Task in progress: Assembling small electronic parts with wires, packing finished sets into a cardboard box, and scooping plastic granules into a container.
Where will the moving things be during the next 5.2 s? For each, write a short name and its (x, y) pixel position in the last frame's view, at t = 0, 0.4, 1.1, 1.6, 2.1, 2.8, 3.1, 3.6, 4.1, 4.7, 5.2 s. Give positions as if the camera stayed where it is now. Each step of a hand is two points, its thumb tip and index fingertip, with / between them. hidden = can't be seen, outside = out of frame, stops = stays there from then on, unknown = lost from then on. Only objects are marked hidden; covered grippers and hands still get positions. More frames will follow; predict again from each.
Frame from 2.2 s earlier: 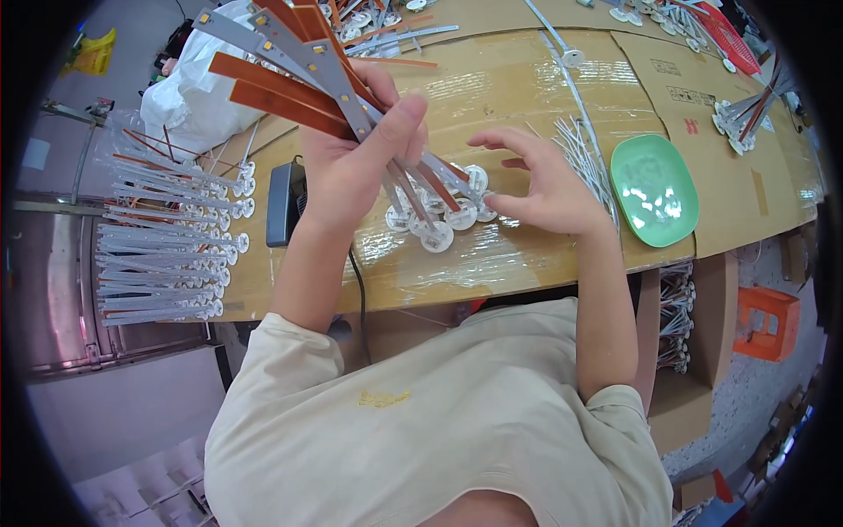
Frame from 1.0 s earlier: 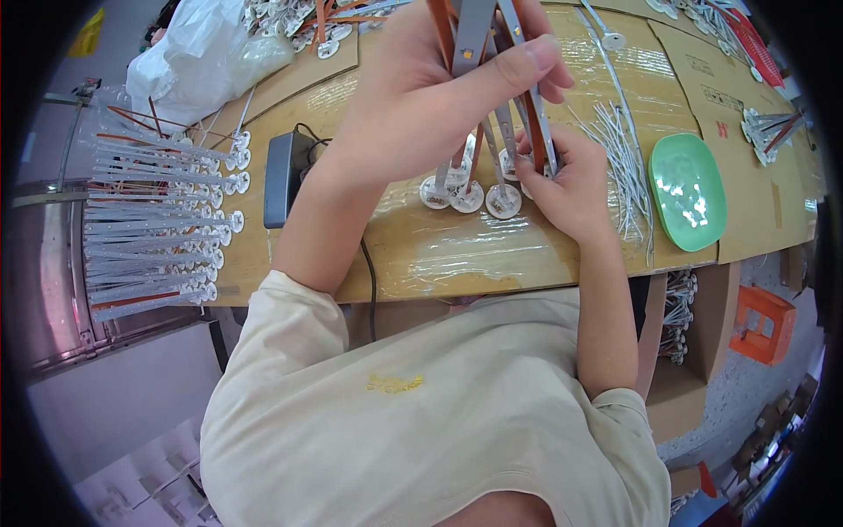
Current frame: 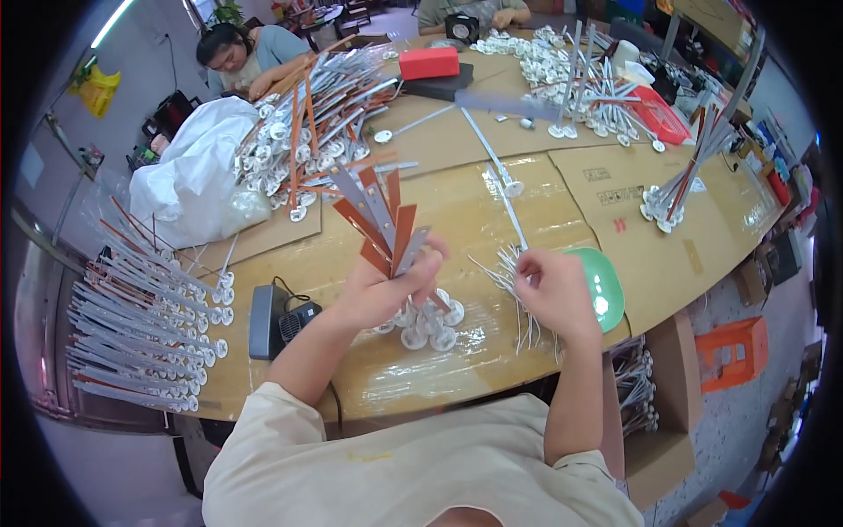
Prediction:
bundle of LED strips with white round bases: (400, 270) (410, 270) (409, 251) (394, 271) (393, 257) (406, 276) (397, 259) (416, 267) (412, 279) (405, 281) (410, 276)
white twist tie: (524, 275) (498, 195) (460, 241) (425, 283) (408, 265) (439, 275) (424, 254) (443, 270) (435, 296) (422, 290) (425, 292)
left hand: (431, 256)/(436, 248) (446, 264)/(423, 179) (443, 239)/(437, 242) (419, 256)/(403, 276) (405, 224)/(428, 225) (411, 249)/(421, 265) (394, 228)/(415, 242) (423, 249)/(448, 236) (430, 268)/(448, 248) (411, 270)/(424, 266) (416, 268)/(428, 272)
right hand: (525, 276)/(526, 266) (524, 205)/(530, 202) (394, 293)/(385, 279) (450, 254)/(445, 234) (439, 255)/(436, 239) (436, 281)/(438, 268) (434, 271)/(444, 254) (448, 255)/(451, 249) (447, 261)/(452, 253) (437, 285)/(441, 279) (435, 298)/(440, 290)

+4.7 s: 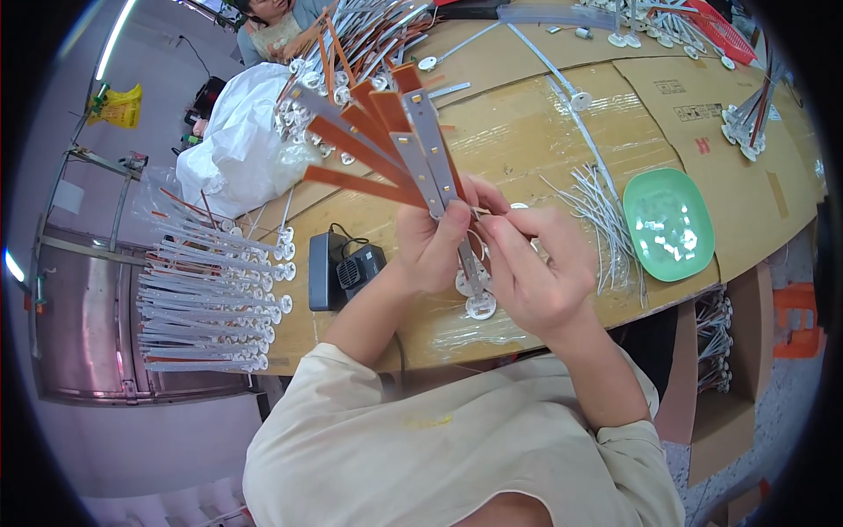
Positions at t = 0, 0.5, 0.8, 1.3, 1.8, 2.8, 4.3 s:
bundle of LED strips with white round bases: (454, 217) (461, 211) (458, 201) (452, 199) (457, 195) (467, 202) (467, 202)
white twist tie: (477, 227) (481, 229) (490, 200) (484, 205) (470, 210) (490, 205) (491, 193)
left hand: (458, 204)/(479, 198) (466, 201)/(484, 205) (461, 191)/(487, 192) (446, 198)/(484, 189) (457, 179)/(488, 194) (460, 181)/(491, 208) (468, 183)/(493, 191)
right hand: (497, 220)/(499, 212) (493, 235)/(499, 226) (516, 215)/(514, 206) (501, 215)/(507, 205) (481, 229)/(482, 217) (513, 203)/(516, 192) (493, 233)/(490, 220)

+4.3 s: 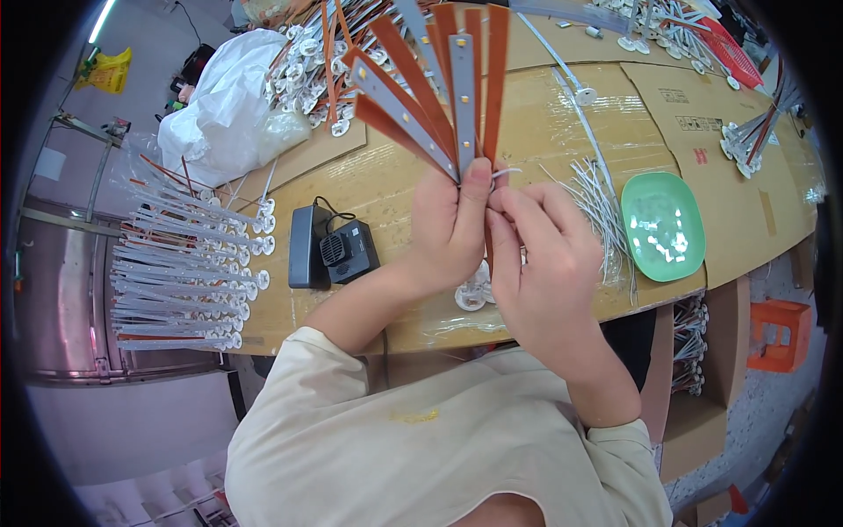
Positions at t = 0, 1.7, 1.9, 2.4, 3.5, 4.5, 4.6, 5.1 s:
white twist tie: (501, 175) (473, 200) (473, 195) (475, 181) (477, 171) (466, 181) (469, 183) (467, 189)
left hand: (479, 161)/(501, 174) (520, 209)/(515, 137) (512, 209)/(509, 144) (490, 189)/(503, 177) (489, 186)/(488, 180) (483, 187)/(489, 182) (480, 193)/(489, 184) (496, 199)/(497, 183)
right hand: (499, 216)/(499, 202) (535, 223)/(531, 211) (526, 212)/(516, 196) (503, 186)/(500, 171) (484, 189)/(497, 194) (500, 167)/(503, 154) (499, 170)/(501, 151) (505, 210)/(507, 204)

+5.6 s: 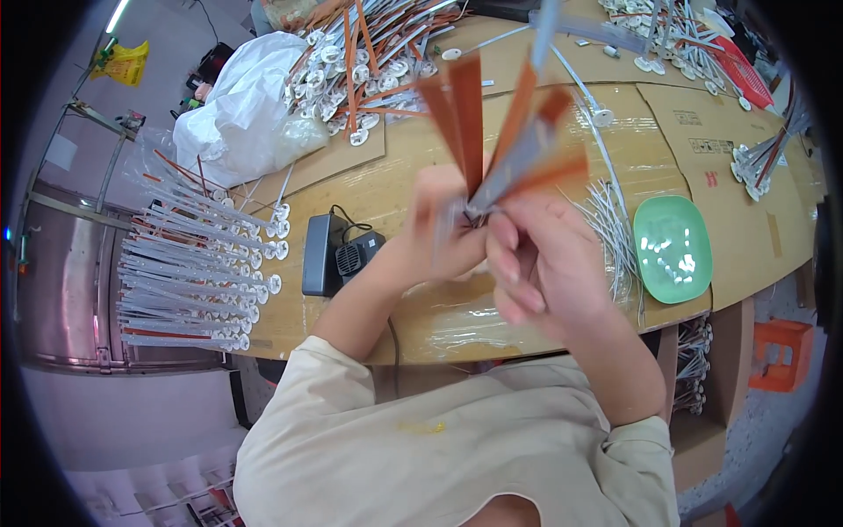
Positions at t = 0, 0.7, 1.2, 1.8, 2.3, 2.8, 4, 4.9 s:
bundle of LED strips with white round bases: (474, 211) (480, 206) (474, 210) (473, 216) (474, 229) (484, 231) (480, 221) (487, 228)
white twist tie: (483, 212) (482, 204) (473, 213) (480, 219) (485, 233) (493, 233) (489, 223) (497, 231)
left hand: (521, 220)/(500, 204) (516, 236)/(520, 217) (483, 219)/(505, 195) (493, 233)/(510, 198) (500, 245)/(520, 203) (503, 256)/(519, 231) (503, 238)/(502, 210) (508, 246)/(512, 214)
right hand: (517, 197)/(510, 237) (525, 230)/(528, 225) (506, 211)/(510, 229) (510, 236)/(506, 223) (509, 224)/(500, 220) (537, 242)/(532, 220) (517, 231)/(519, 210) (516, 244)/(519, 227)

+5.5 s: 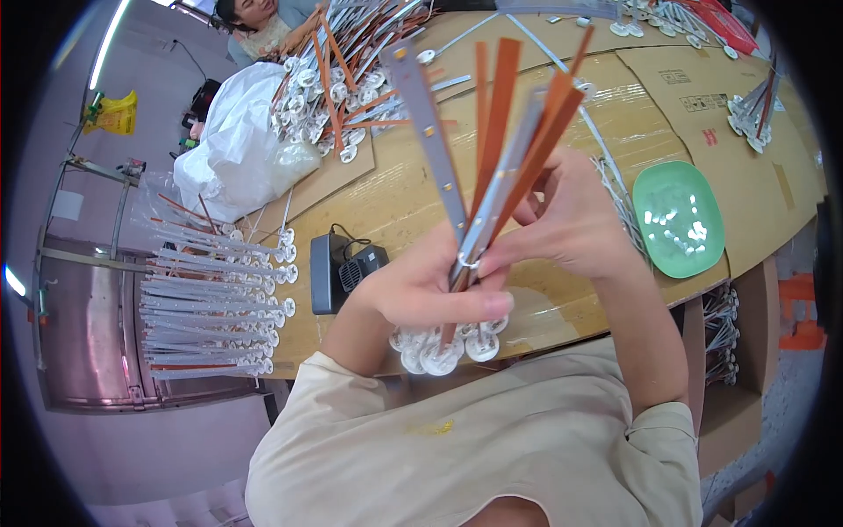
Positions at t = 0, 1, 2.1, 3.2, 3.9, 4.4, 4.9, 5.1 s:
bundle of LED strips with white round bases: (468, 261) (546, 252) (795, 325) (731, 298) (724, 296) stops
bundle of LED strips with white round bases: (768, 87) (768, 87) outside (729, 386) stops
left hand: (503, 300)/(522, 203) (565, 222)/(534, 232) (810, 335)/(795, 340) (740, 292)/(739, 304) (737, 293)/(729, 303) (737, 294)/(729, 302) (734, 298)/(729, 302) (734, 300)/(729, 303)

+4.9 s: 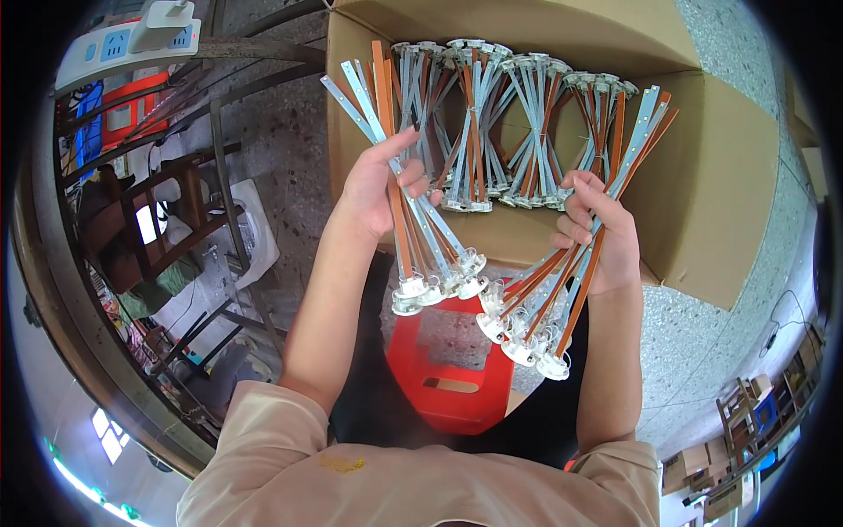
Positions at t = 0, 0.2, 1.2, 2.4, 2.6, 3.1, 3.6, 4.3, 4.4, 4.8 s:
bundle of LED strips with white round bases: (396, 171) (399, 171) (421, 178) (425, 179) stops
bundle of LED strips with white round bases: (598, 224) (597, 222) (579, 218) (567, 220) stops
left hand: (409, 127)/(419, 137) (413, 129)/(421, 139) (442, 140)/(442, 138) (450, 144)/(447, 151) (451, 145)/(448, 144) (450, 148)/(456, 144) unknown
right hand: (582, 176)/(571, 181) (580, 176)/(569, 178) (554, 182)/(544, 162) (540, 187)/(526, 171) (540, 188)/(526, 171) (536, 187)/(527, 167) stops

